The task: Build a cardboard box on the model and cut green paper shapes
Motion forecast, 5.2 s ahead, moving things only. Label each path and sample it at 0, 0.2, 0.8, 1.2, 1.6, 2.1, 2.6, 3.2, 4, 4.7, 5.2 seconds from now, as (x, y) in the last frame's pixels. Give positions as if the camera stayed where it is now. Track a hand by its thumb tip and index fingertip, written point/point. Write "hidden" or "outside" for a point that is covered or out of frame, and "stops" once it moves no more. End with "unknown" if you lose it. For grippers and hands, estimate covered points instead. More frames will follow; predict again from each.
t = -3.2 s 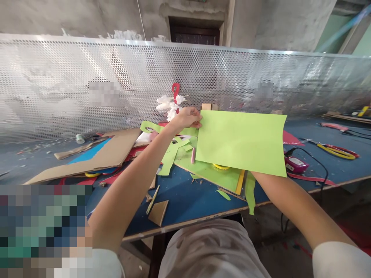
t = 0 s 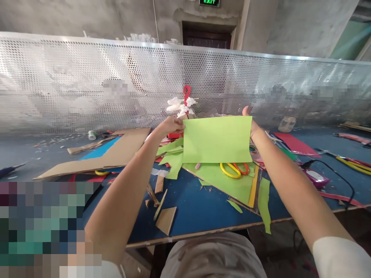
light green paper sheet: (217, 140) (215, 142) (236, 104) (310, 138) (230, 189) (236, 189) (232, 195) (241, 180) (222, 153) (218, 143) (223, 148)
small cardboard box: hidden hidden (189, 129) (189, 127) (189, 119) (189, 121) (190, 118) (199, 131) (196, 127) (196, 121) (196, 121)
left hand: (188, 129)/(183, 127) (187, 129)/(182, 127) (180, 137)/(184, 128) (181, 140)/(185, 128) (182, 133)/(183, 124) (181, 134)/(182, 126) (182, 132)/(182, 125) (186, 140)/(186, 134) (182, 141)/(184, 139) (189, 131)/(186, 131) (192, 133)/(184, 133)
right hand: (241, 105)/(223, 119) (238, 118)/(224, 117) (254, 111)/(254, 107) (234, 117)/(232, 115) (198, 167)/(198, 165) (211, 156)/(211, 157) (196, 163)/(182, 164) (206, 141)/(213, 144) (219, 106)/(226, 117) (224, 102)/(227, 114) (225, 129)/(224, 126)

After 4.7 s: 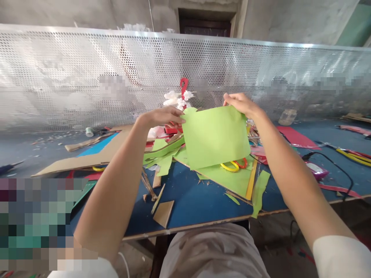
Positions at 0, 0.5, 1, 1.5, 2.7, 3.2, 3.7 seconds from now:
light green paper sheet: (216, 137) (222, 142) (225, 144) (227, 143) (194, 110) hidden hidden
left hand: (186, 125)/(183, 125) (189, 127)/(181, 128) (191, 126)/(186, 127) (192, 126)/(188, 129) (165, 107)/(162, 112) unknown
right hand: (221, 94)/(225, 107) (223, 123)/(222, 119) (210, 125)/(205, 122) (211, 125)/(205, 121) (212, 103)/(209, 99) (224, 136)/(225, 133) (208, 151)/(216, 150)

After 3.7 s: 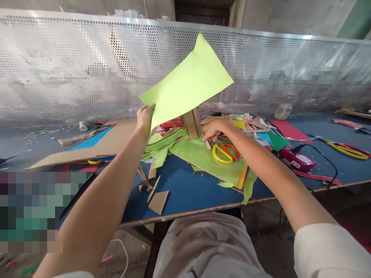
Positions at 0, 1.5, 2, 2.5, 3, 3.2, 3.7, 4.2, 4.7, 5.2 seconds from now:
light green paper sheet: hidden (201, 126) (206, 128) (211, 137) (220, 137) (221, 134) stops
pink pen: (208, 143) (236, 81) (242, 94) (204, 99) (203, 106) stops
right hand: (203, 145)/(211, 143) (224, 101)/(226, 89) (230, 107)/(241, 101) (202, 114)/(202, 109) (208, 114)/(207, 113) (208, 113)/(206, 113) stops

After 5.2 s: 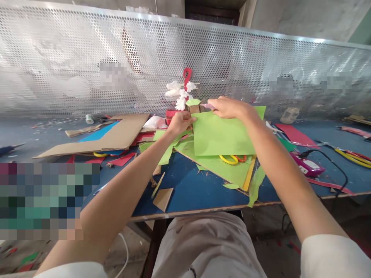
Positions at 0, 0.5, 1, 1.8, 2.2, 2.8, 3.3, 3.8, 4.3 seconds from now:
pink pen: (209, 106) (208, 106) (209, 106) (210, 87) (218, 107) (211, 101) (212, 111) stops
right hand: (215, 112)/(211, 111) (214, 112)/(211, 111) (215, 112)/(211, 110) (205, 90)/(206, 95) (206, 100)/(205, 105) (205, 110)/(204, 113) (207, 116)/(205, 114) stops

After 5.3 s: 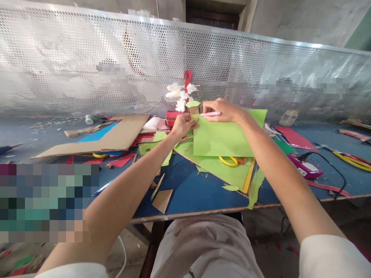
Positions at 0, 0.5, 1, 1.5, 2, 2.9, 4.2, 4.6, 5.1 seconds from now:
light green paper sheet: (226, 134) (226, 134) (226, 134) (226, 135) (226, 134) (230, 127) stops
pink pen: (212, 114) (212, 114) (212, 113) (212, 115) (216, 112) (217, 105) (208, 104) (203, 106) (200, 109)
right hand: (208, 118)/(207, 116) (208, 117)/(206, 116) (208, 117)/(206, 116) (208, 118)/(206, 117) (210, 117)/(208, 114) (212, 107)/(212, 105) (206, 105)/(202, 104) (205, 109)/(196, 106) (202, 106)/(195, 107)

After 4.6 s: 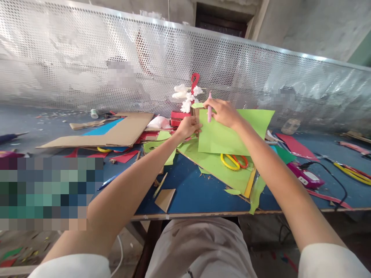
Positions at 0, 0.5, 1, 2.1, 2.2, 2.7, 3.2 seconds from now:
left hand: (204, 126)/(202, 124) (202, 126)/(200, 125) (203, 130)/(199, 128) (200, 140)/(199, 135) (200, 140)/(200, 135) (200, 140)/(199, 135) (202, 137)/(200, 135)
right hand: (211, 112)/(202, 108) (208, 109)/(201, 110) (206, 110)/(200, 109) (206, 109)/(201, 109) (205, 110)/(201, 109) (207, 109)/(201, 108) (204, 110)/(201, 109)

